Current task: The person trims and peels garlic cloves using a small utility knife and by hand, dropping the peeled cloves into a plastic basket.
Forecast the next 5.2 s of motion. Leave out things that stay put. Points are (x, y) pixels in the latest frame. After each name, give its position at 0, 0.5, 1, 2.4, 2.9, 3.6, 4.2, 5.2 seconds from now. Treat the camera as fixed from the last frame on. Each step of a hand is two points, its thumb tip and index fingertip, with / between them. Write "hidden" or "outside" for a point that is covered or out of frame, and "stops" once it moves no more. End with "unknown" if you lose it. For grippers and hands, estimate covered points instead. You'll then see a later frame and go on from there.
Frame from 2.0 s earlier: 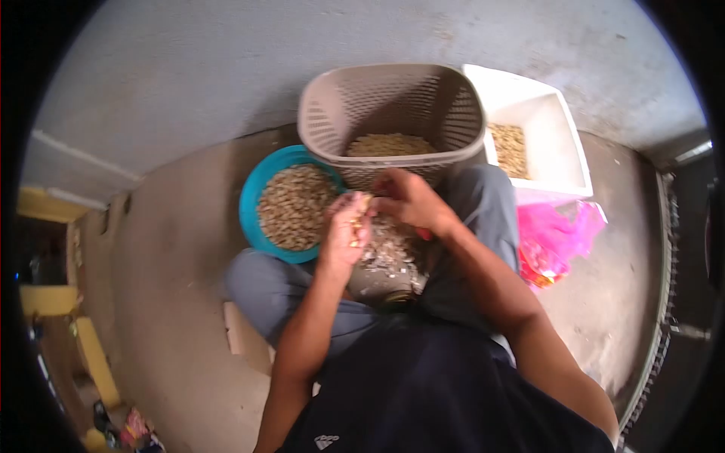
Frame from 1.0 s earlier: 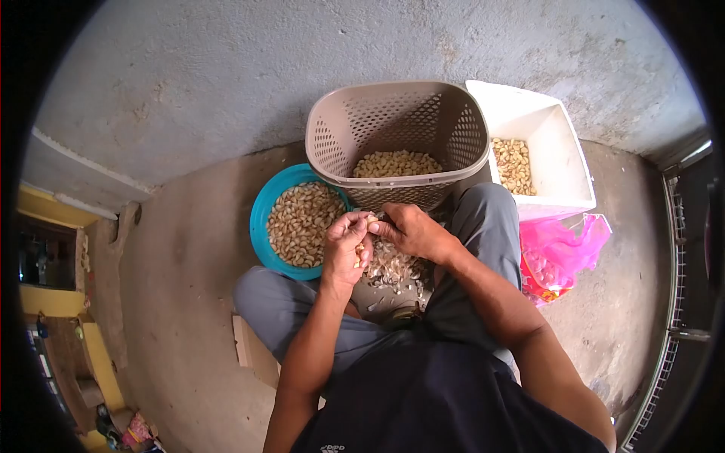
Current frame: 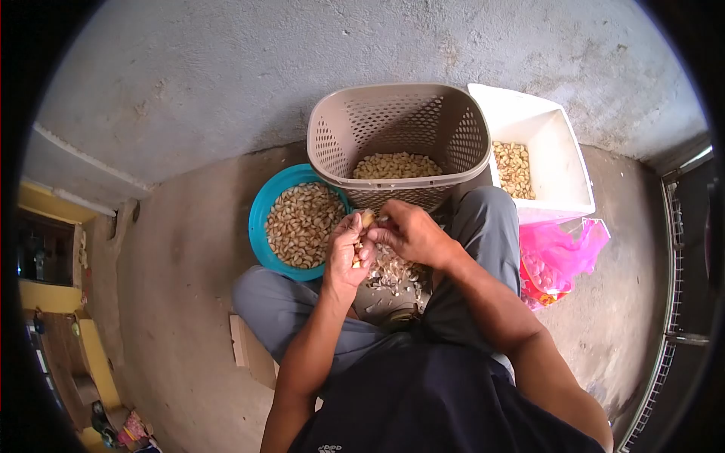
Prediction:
red utility knife: hidden hidden hidden (376, 224) (383, 224) (441, 222) (425, 244) (395, 215)
left hand: (353, 214)/(364, 218) (356, 217)/(367, 216) (360, 220)/(368, 219) (349, 212)/(361, 217) (351, 212)/(363, 214) (355, 215)/(367, 215) (353, 216)/(365, 216) (372, 214)/(376, 219)
right hand: (375, 233)/(382, 219) (372, 227)/(387, 220) (376, 230)/(388, 221) (369, 238)/(375, 225) (370, 236)/(369, 215) (449, 160)/(432, 162) (395, 207)/(391, 198) (376, 229)/(383, 215)

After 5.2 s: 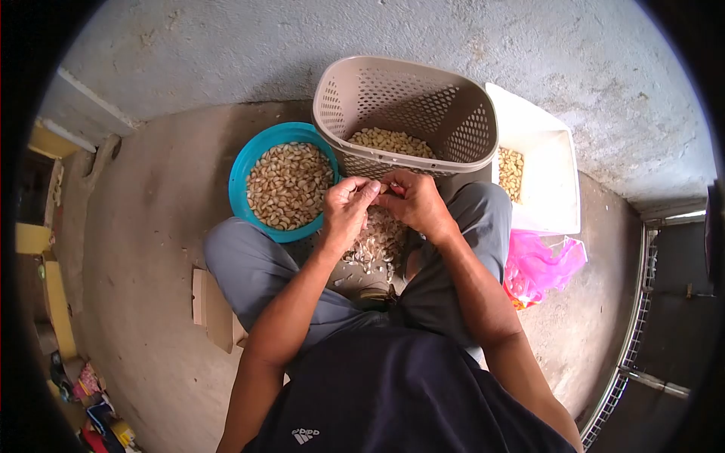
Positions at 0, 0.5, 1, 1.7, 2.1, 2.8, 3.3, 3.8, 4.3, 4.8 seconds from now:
red utility knife: (398, 189) (397, 196) (397, 196) (393, 199) (394, 200) (392, 204) (392, 199) (400, 199) (404, 193) (411, 189)
garlic clove: (372, 187) (364, 204) (362, 200) (362, 197) (364, 199) (363, 204) (360, 206) (362, 208) (378, 195) (374, 192)
left hand: (375, 183)/(377, 189) (381, 198)/(379, 199) (379, 195)/(381, 197) (372, 197)/(373, 201) (373, 200)/(373, 202) (372, 199)/(373, 200) (373, 197)/(372, 198) (372, 199)/(370, 196) (375, 195)/(374, 198) (370, 193)/(371, 200)
right hand: (376, 199)/(385, 187) (388, 205)/(397, 197) (386, 203)/(395, 195) (379, 205)/(379, 193) (382, 206)/(383, 195) (379, 210)/(380, 197) (378, 209)/(384, 196) (381, 214)/(383, 202) (383, 201)/(385, 193) (387, 200)/(389, 190)

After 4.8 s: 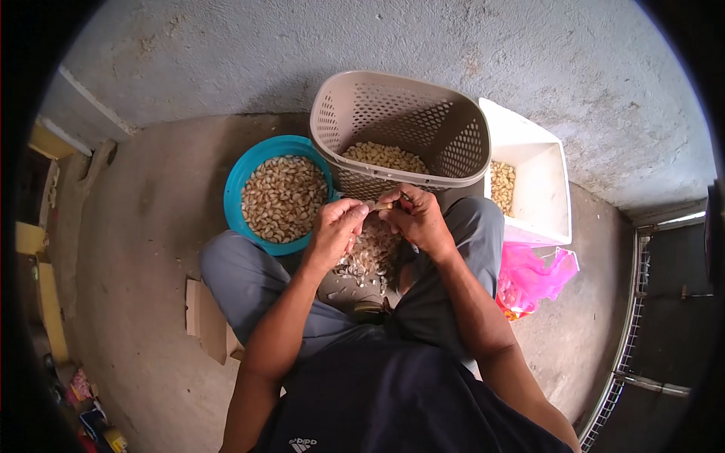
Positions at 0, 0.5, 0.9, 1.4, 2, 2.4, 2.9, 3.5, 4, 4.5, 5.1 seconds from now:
red utility knife: (406, 205) (405, 205) (404, 207) (401, 209) (398, 230) (396, 244) (403, 233) (423, 225) hidden hidden hidden
handful of garlic cloves: hidden hidden hidden hidden hidden hidden hidden hidden hidden (275, 189) (247, 188)
garlic clove: (369, 207) (365, 208) (369, 209) (370, 216) (369, 212) (371, 211) (391, 193) (396, 206) hidden hidden hidden
left hand: (365, 208)/(366, 216) (362, 210)/(365, 215) (367, 206)/(368, 206) (368, 215)/(370, 219) (363, 212)/(364, 212) (364, 208)/(367, 212) (349, 206)/(353, 209) (375, 216)/(373, 203) (342, 191)/(344, 187) (280, 161)/(288, 155) (240, 167)/(250, 156)
right hand: (382, 215)/(384, 206) (382, 216)/(383, 207) (382, 218)/(382, 210) (377, 219)/(377, 211) (367, 214)/(365, 209) (377, 202)/(370, 211) (403, 180)/(386, 194) (412, 173)/(407, 167) (382, 238)/(378, 231) (382, 274)/(382, 272) (375, 266)/(379, 266)

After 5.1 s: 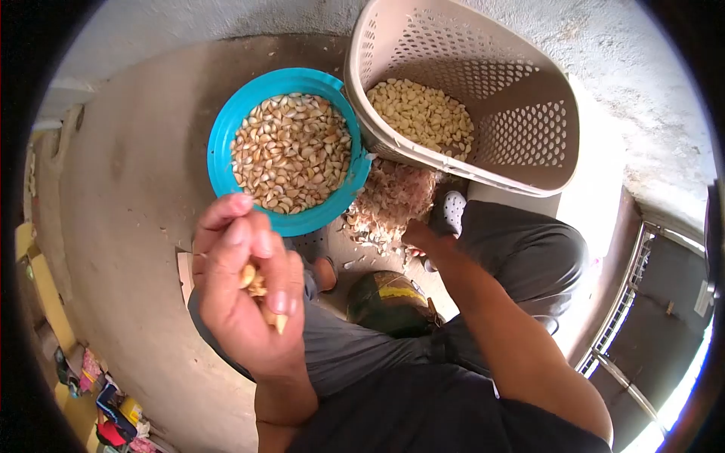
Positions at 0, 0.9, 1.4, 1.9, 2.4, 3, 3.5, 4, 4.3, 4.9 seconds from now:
red utility knife: hidden (346, 169) (325, 223) (453, 236) (490, 214) (479, 206) (474, 200) (460, 206) (462, 200) (474, 199)
handful of garlic cloves: (258, 289) (204, 307) (227, 296) (358, 274) (427, 283) hidden hidden hidden hidden hidden
left hand: (225, 230)/(242, 195) (168, 257)/(172, 229) (189, 241)/(193, 221) (372, 212)/(371, 193) (455, 227)/(461, 231) (434, 222)/(437, 213) (432, 208)/(437, 212) (430, 204)/(436, 205) (426, 207)/(429, 207) (430, 213)/(438, 211)
right hand: (404, 240)/(407, 239) (309, 187)/(304, 181) (293, 169)/(287, 154) (428, 251)/(423, 213) (463, 223)/(459, 211) (458, 225)/(454, 213) (448, 216)/(444, 203) (452, 217)/(460, 209) (453, 218)/(457, 209) (445, 214)/(437, 205)

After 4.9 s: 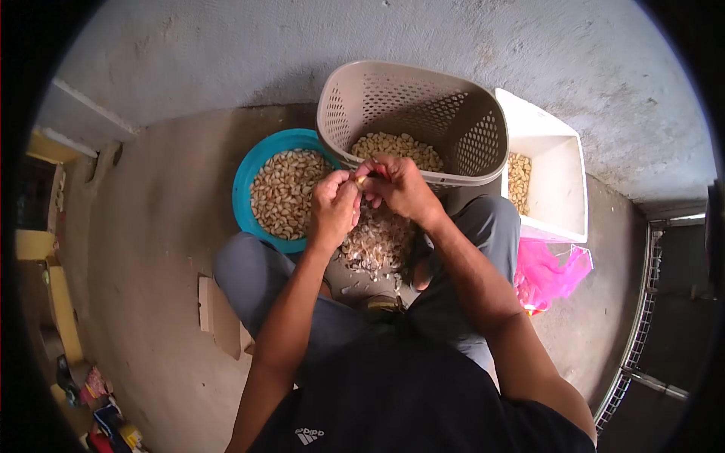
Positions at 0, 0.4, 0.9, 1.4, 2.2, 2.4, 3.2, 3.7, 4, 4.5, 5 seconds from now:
red utility knife: (382, 171) (379, 169) (392, 179) (374, 194) (380, 198) (378, 198) (393, 197) (395, 203) (388, 209) (390, 202) (405, 151)
garlic clove: (361, 180) (361, 173) (366, 165) (357, 167) (357, 173) (350, 173) (362, 174) (365, 186) (357, 186) (355, 182) (391, 150)
left hand: (355, 183)/(362, 184) (353, 175)/(359, 180) (359, 177)/(365, 183) (347, 175)/(351, 179) (346, 178)/(350, 178) (345, 176)/(348, 177) (355, 180)/(356, 181) (340, 177)/(342, 175) (345, 177)/(348, 179) (343, 176)/(345, 178) (379, 211)/(379, 206)
right hand: (363, 182)/(359, 178) (361, 177)/(357, 171) (368, 168)/(365, 160) (359, 165)/(352, 162) (361, 163)/(349, 163) (354, 172)/(345, 167) (362, 181)/(360, 173) (366, 196)/(360, 184) (355, 193)/(352, 182) (358, 200)/(354, 188) (398, 165)/(394, 139)

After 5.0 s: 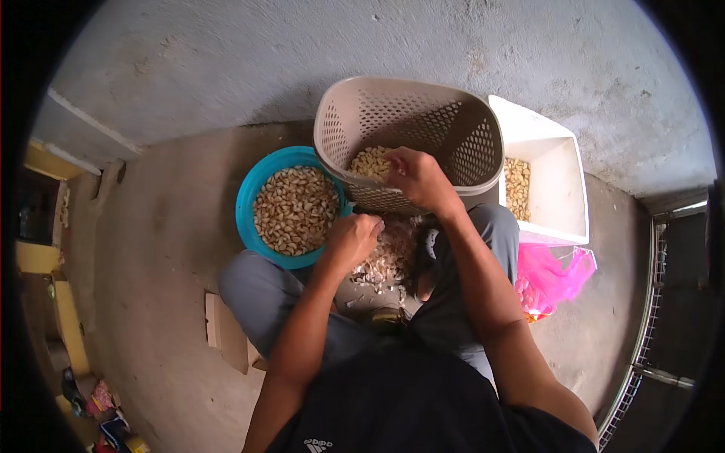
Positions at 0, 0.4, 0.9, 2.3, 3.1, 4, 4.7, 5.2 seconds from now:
red utility knife: (400, 165) (379, 184) (394, 176) (372, 186) (369, 220) (386, 223) (387, 211) (425, 208)
garlic clove: hidden hidden hidden (353, 188) (344, 192) (350, 199) (362, 182) (383, 168)
left hand: (378, 225)/(378, 221) (381, 220)/(382, 216) (373, 210)/(379, 204) (343, 188)/(352, 191) (334, 190)/(340, 193) (349, 204)/(343, 208) (335, 191)/(342, 194) (371, 212)/(368, 210)
right hand: (393, 180)/(388, 154) (381, 197)/(379, 187) (383, 189)/(368, 163) (356, 200)/(354, 185) (343, 199)/(340, 195) (351, 206)/(347, 200) (358, 188)/(358, 180) (381, 168)/(383, 158)

